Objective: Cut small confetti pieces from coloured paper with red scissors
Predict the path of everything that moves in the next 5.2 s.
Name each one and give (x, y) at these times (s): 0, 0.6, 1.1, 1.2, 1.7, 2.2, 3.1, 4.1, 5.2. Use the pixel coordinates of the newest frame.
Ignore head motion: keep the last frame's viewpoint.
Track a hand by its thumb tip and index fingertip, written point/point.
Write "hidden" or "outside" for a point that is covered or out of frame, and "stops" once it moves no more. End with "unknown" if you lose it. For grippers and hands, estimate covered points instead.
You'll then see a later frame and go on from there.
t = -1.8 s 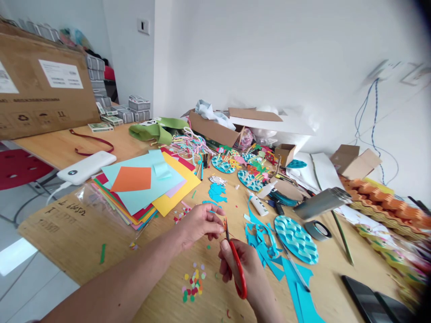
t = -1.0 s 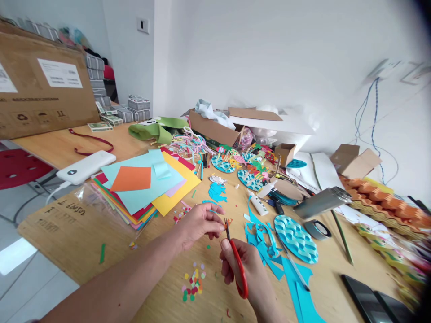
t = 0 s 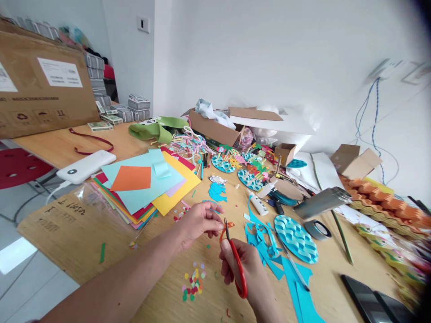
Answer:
red-handled scissors: (235, 257) (235, 257) (235, 257) (235, 257) (235, 257) (236, 257) (236, 257) (256, 245) (290, 254)
orange paper strip: (228, 225) (228, 226) (229, 227) (229, 227) (229, 227) (229, 229) (226, 232) (233, 230) (247, 227)
left hand: (226, 227)/(223, 214) (226, 230)/(224, 215) (225, 228)/(224, 213) (224, 228)/(224, 213) (226, 227)/(224, 213) (227, 227)/(225, 213) (226, 229)/(225, 214) (229, 231)/(225, 216) (201, 274)/(205, 274)
right hand: (218, 238)/(223, 261) (218, 240)/(222, 260) (217, 240)/(223, 261) (218, 239)/(223, 261) (219, 238)/(222, 260) (221, 238)/(221, 261) (220, 238)/(222, 261) (235, 232)/(241, 233) (267, 233)/(267, 235)

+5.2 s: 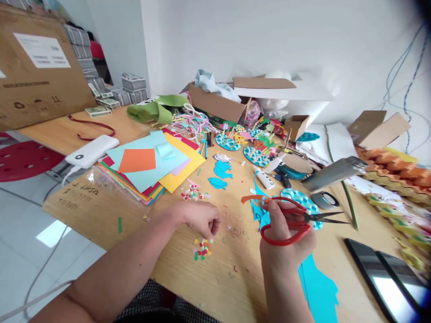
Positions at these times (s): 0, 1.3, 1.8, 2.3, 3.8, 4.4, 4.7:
red-handled scissors: (296, 219) (248, 215) (262, 215) (273, 214) (242, 221) stops
orange paper strip: (253, 197) (232, 196) (236, 200) (242, 201) (242, 190) stops
left hand: (209, 239)/(213, 239) (234, 196)/(232, 194) (229, 193)/(231, 187) (232, 202)/(230, 202) (233, 193)/(232, 194) (233, 195)/(231, 198) (234, 196)/(231, 199)
right hand: (273, 202)/(273, 204) (230, 208)/(236, 208) (244, 205)/(246, 213) (263, 197)/(253, 203) (226, 208)/(234, 226) (222, 212)/(232, 226) (223, 211)/(230, 226)

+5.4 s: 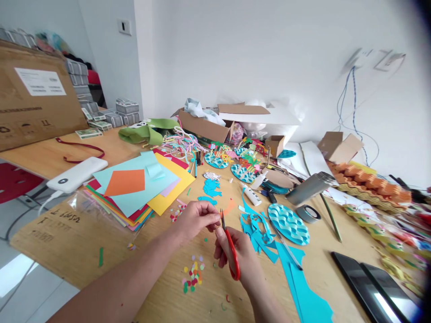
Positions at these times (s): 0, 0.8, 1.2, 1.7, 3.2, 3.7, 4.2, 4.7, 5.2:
orange paper strip: (228, 210) (229, 208) (229, 209) (229, 208) (229, 212) (231, 214) (233, 218) stops

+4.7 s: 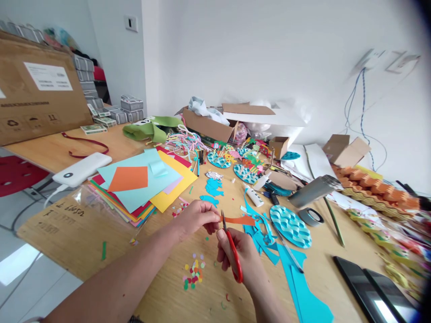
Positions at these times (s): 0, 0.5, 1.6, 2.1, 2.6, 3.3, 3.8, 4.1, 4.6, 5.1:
orange paper strip: (238, 220) (237, 218) (237, 224) (238, 228) (237, 235) stops

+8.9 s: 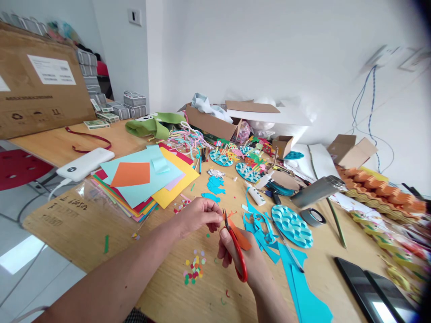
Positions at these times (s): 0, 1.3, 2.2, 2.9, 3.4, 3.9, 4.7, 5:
left hand: (224, 219)/(221, 220) (227, 220)/(222, 222) (224, 218)/(222, 218) (222, 217)/(222, 219) (226, 219)/(222, 219) (224, 217)/(221, 218) (217, 206)/(221, 210) (223, 210)/(222, 216)

